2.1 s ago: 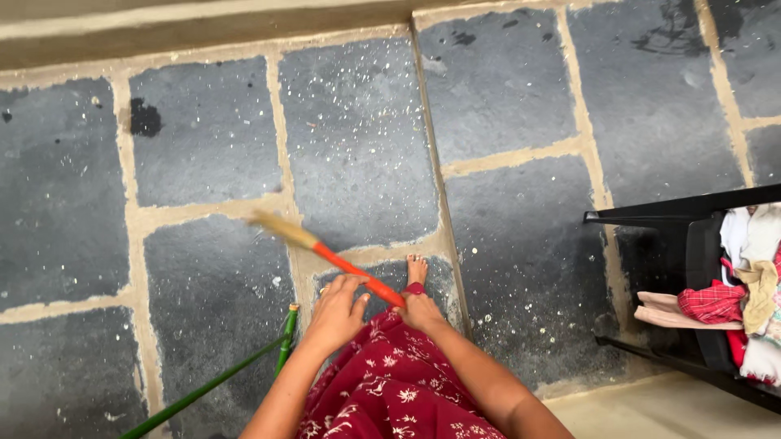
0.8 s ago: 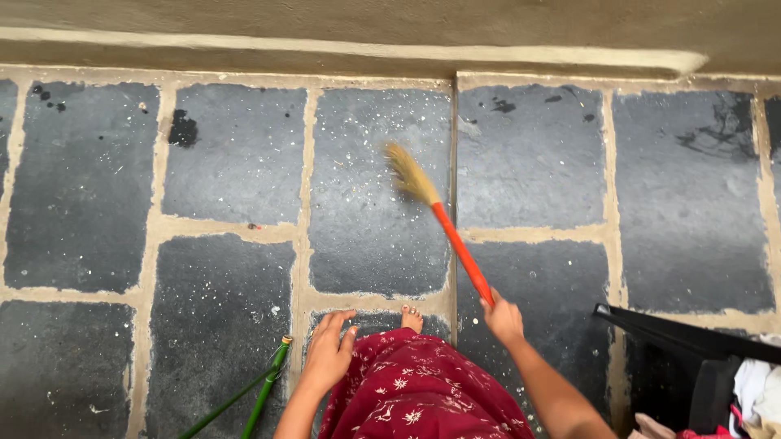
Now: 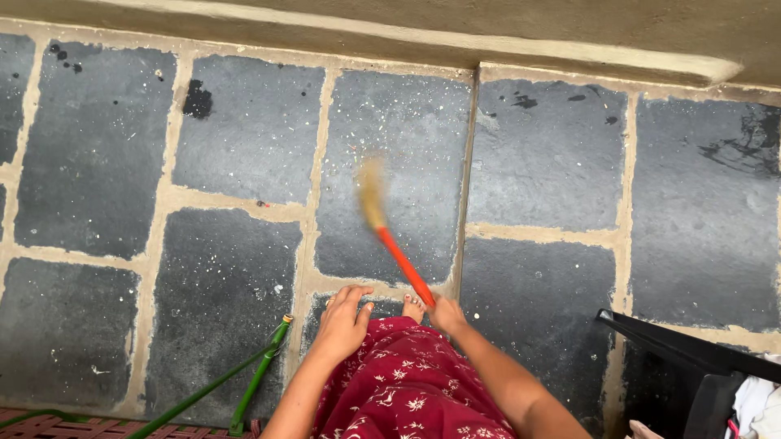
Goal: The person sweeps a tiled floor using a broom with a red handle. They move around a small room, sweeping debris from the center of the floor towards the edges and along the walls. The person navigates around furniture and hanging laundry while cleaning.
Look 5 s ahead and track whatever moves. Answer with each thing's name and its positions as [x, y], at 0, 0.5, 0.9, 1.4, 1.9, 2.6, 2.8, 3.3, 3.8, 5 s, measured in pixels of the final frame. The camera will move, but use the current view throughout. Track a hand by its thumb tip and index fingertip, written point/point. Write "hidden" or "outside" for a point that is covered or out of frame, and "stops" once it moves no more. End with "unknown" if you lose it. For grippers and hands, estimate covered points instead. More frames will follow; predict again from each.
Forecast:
red-handled broom: [390, 243] [460, 255] [348, 264] [465, 201] [445, 206] [534, 193] [573, 220] [498, 117] [516, 122] [492, 119]
left hand: [369, 306]/[370, 290] [349, 314]/[351, 297] [341, 320]/[342, 302] [346, 311]/[347, 294] [358, 297]/[357, 282] [381, 213]/[385, 196] [380, 199]/[384, 183] [411, 172]/[411, 156] [433, 155]/[430, 142] [417, 161]/[412, 148]
right hand: [424, 306]/[427, 292] [482, 340]/[489, 328] [401, 329]/[405, 317] [462, 261]/[473, 255] [454, 265]/[468, 265] [525, 274]/[536, 267] [542, 257]/[537, 266] [529, 198]/[544, 181] [535, 187]/[541, 183] [511, 175]/[516, 172]

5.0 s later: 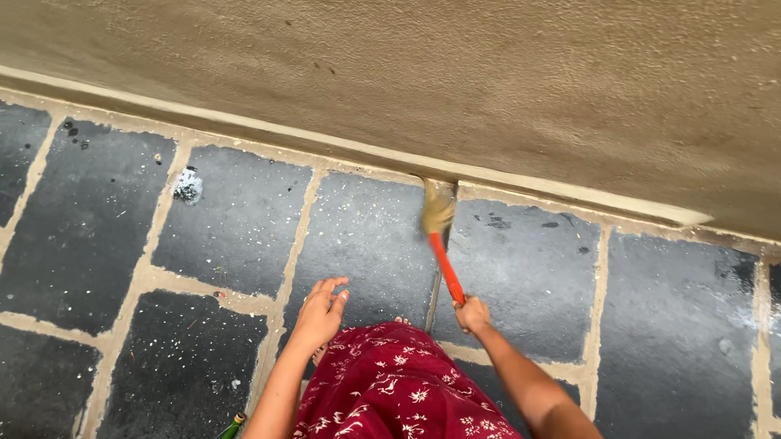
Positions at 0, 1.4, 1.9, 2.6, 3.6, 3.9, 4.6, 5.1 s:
red-handled broom: [438, 248] [371, 226] [309, 277] [336, 313] [254, 298] [348, 251] [271, 162] [271, 142]
left hand: [346, 295]/[345, 281] [283, 327]/[282, 314] [260, 368]/[260, 352] [219, 404]/[220, 385] [188, 391]/[193, 373] [172, 352]/[173, 336] [221, 254]/[219, 245] [200, 246]/[197, 240]
right hand: [451, 301]/[457, 297] [419, 297]/[427, 279] [357, 327]/[362, 314] [357, 369]/[363, 364] [322, 351]/[331, 335] [371, 308]/[376, 309] [326, 197]/[329, 182] [335, 160]/[337, 146]

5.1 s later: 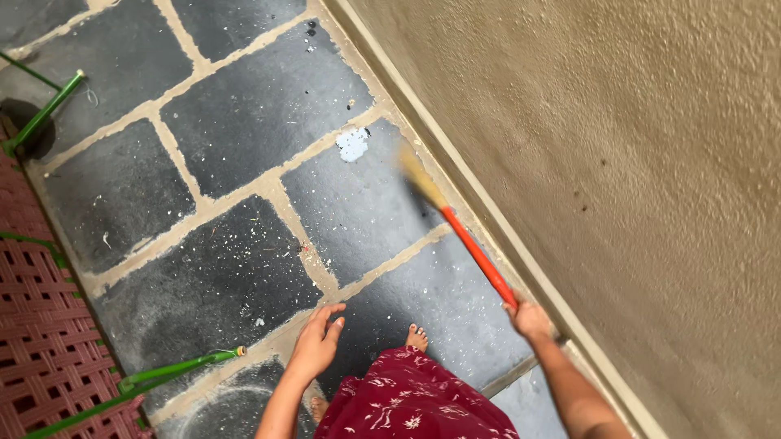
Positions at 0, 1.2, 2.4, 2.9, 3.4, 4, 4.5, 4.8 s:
red-handled broom: [459, 228] [373, 208] [425, 132] [329, 116] [279, 174] [356, 240] [268, 180] [354, 284]
left hand: [341, 322]/[342, 307] [335, 211]/[336, 201] [333, 186]/[328, 178] [323, 193]/[317, 189] [327, 282]/[317, 279] [350, 311]/[342, 310] [349, 273]/[340, 273] [355, 273]/[348, 274]
right hand: [500, 304]/[512, 288] [418, 252]/[425, 240] [432, 161]/[439, 171] [368, 145]/[374, 149] [347, 182]/[354, 181] [376, 187]/[375, 178] [341, 164]/[351, 158] [394, 231]/[385, 226]

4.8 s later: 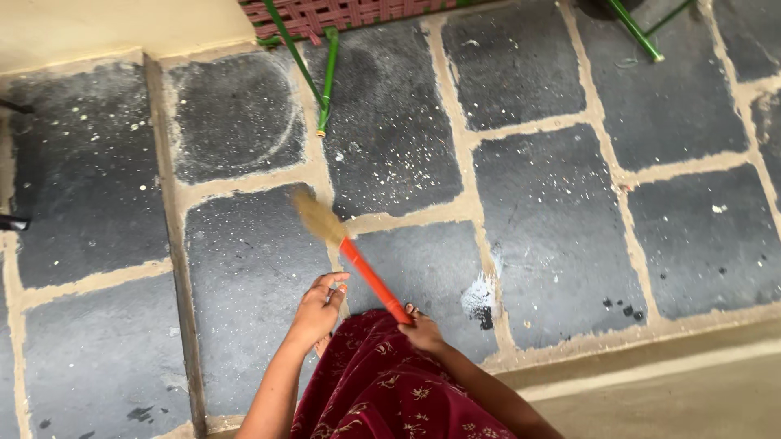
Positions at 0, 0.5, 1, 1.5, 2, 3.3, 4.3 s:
red-handled broom: [355, 257] [524, 194] [504, 162] [343, 252] [498, 203] [365, 259] [244, 205]
left hand: [342, 288]/[347, 276] [326, 299]/[332, 285] [328, 296]/[335, 284] [331, 296]/[338, 281] [324, 288]/[329, 275] [306, 271]/[312, 257] [212, 237]/[221, 226]
right hand: [393, 322]/[404, 312] [519, 248]/[518, 263] [487, 247]/[483, 257] [405, 315]/[421, 311] [495, 276]/[505, 288] [424, 300]/[426, 297] [282, 236]/[293, 220]

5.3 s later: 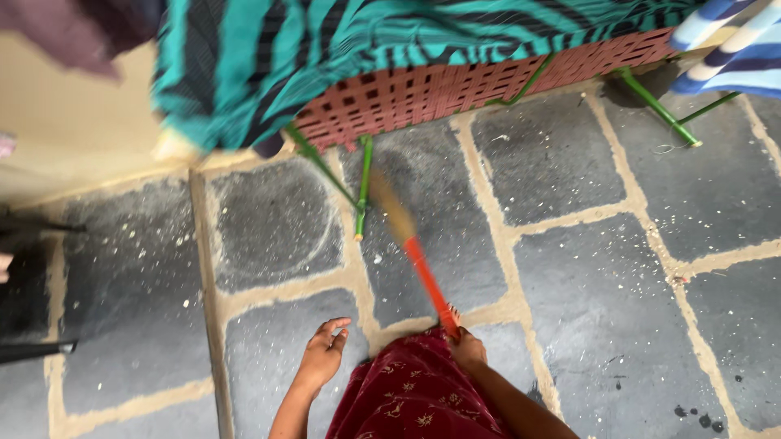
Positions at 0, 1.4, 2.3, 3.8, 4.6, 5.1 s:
red-handled broom: [416, 256] [449, 153] [447, 194] [518, 203] [571, 243] [483, 310]
left hand: [344, 333]/[349, 322] [385, 281]/[389, 272] [399, 275]/[403, 268] [329, 269]/[334, 258] [493, 267]/[496, 258] [463, 284]/[462, 273]
right hand: [442, 334]/[454, 326] [430, 224]/[433, 233] [468, 272]/[470, 281] [501, 269]/[506, 286] [590, 304]/[581, 326] [536, 335]/[545, 335]

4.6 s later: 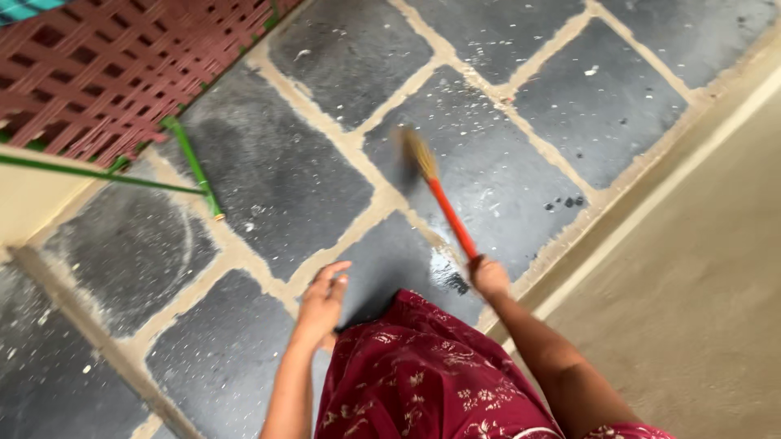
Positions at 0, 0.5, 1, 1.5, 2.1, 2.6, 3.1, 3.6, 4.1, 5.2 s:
red-handled broom: [443, 201] [384, 297] [307, 221] outside [80, 394] [126, 394] [12, 434] [149, 345] [103, 400] [202, 432]
left hand: [343, 281]/[347, 266] [318, 311]/[317, 297] [303, 323]/[299, 323] outside outside outside outside [162, 403]/[165, 387] [167, 435]/[163, 426] outside/[212, 425]
right hand: [475, 257]/[475, 281] [439, 304]/[449, 298] [365, 288]/[374, 296] outside [118, 430]/[120, 424] [164, 429]/[173, 424] [191, 424]/[197, 416] [240, 406]/[251, 399] outside/[217, 431] outside/[272, 423]

